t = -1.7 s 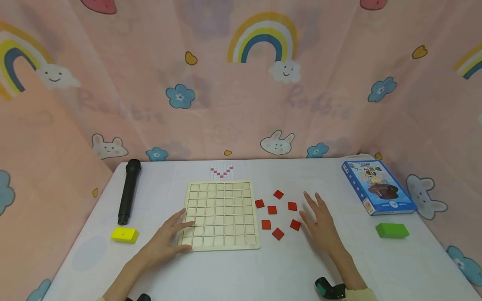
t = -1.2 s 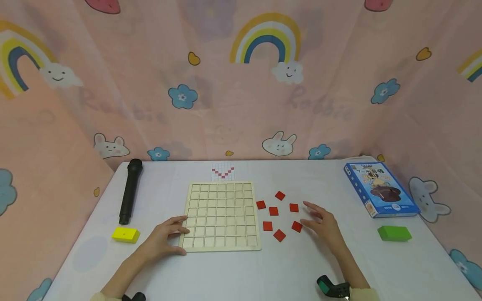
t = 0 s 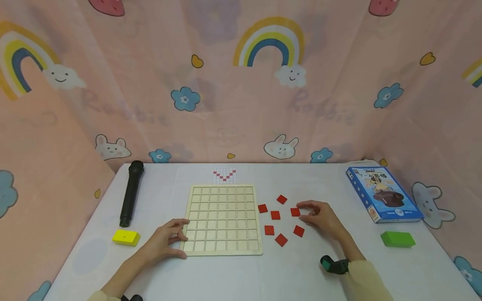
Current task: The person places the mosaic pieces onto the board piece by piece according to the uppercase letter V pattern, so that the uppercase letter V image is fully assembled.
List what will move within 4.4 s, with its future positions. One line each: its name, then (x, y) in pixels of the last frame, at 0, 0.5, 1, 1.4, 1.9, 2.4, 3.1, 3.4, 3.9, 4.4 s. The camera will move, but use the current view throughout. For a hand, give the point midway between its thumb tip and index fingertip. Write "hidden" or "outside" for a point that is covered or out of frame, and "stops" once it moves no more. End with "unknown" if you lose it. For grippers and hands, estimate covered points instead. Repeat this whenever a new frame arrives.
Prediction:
red square mosaic tile: (295, 212) (296, 212) (300, 213) (300, 214) (296, 216) (288, 218) (280, 220) (276, 221) (268, 222) (257, 223)
right hand: (305, 209) (305, 210) (311, 210) (311, 211) (307, 212) (298, 215) (291, 218) (286, 219) (278, 220) (268, 222)

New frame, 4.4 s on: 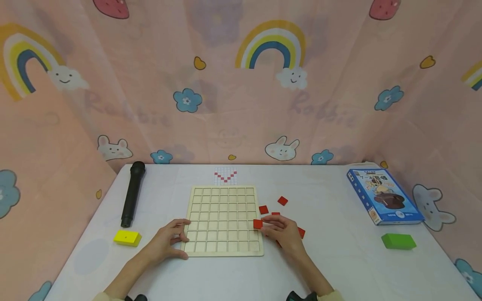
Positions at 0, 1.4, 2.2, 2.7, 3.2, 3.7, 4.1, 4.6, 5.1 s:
red square mosaic tile: (258, 224) (243, 232) (230, 235) (225, 235) stops
right hand: (268, 223) (253, 229) (240, 232) (235, 233) (233, 233) (255, 233) (294, 226) (309, 229) (309, 226)

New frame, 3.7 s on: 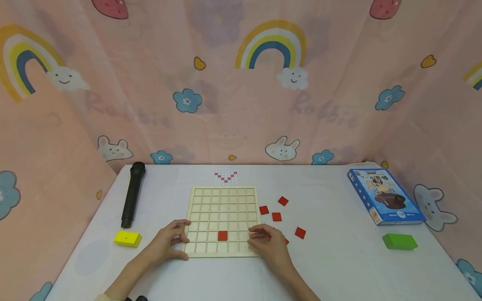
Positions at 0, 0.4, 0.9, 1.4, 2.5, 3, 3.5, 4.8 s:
red square mosaic tile: (300, 232) (300, 232) (300, 231) (301, 228) (278, 223) (266, 222) (253, 222) (220, 225)
right hand: (255, 234) (294, 226) (309, 229) (310, 226) (288, 219) (275, 218) (261, 219) (228, 223)

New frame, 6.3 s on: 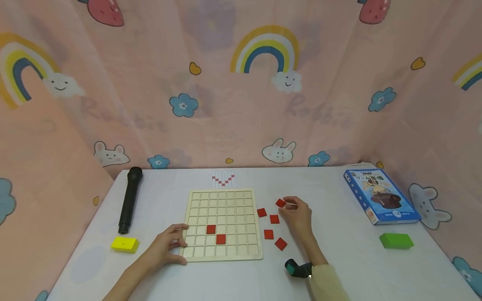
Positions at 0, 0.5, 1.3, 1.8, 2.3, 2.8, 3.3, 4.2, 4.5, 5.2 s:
red square mosaic tile: (280, 203) (281, 202) (269, 207) (252, 208) (230, 214) (217, 217) (208, 219) (202, 220) stops
right hand: (286, 203) (289, 200) (277, 204) (261, 205) (239, 211) (225, 214) (216, 215) (215, 213) (233, 207) (281, 211)

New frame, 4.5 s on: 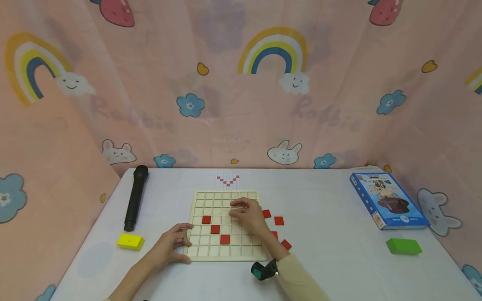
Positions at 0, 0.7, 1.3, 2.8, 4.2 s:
red square mosaic tile: (279, 221) (279, 221) (279, 220) (259, 212) (214, 209)
right hand: (237, 207) (286, 213) (289, 217) (269, 209) (224, 206)

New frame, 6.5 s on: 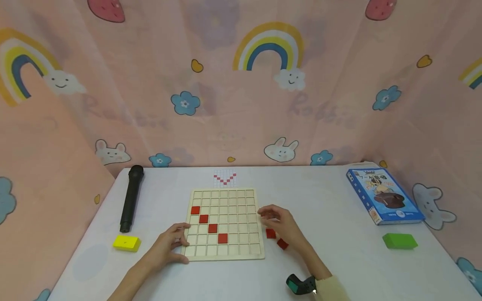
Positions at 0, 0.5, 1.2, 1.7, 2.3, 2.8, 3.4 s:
red square mosaic tile: (282, 244) (282, 244) (284, 244) (285, 236) (273, 229) (262, 227) (247, 226)
right hand: (266, 215) (291, 239) (292, 241) (295, 234) (283, 227) (271, 225) (255, 223)

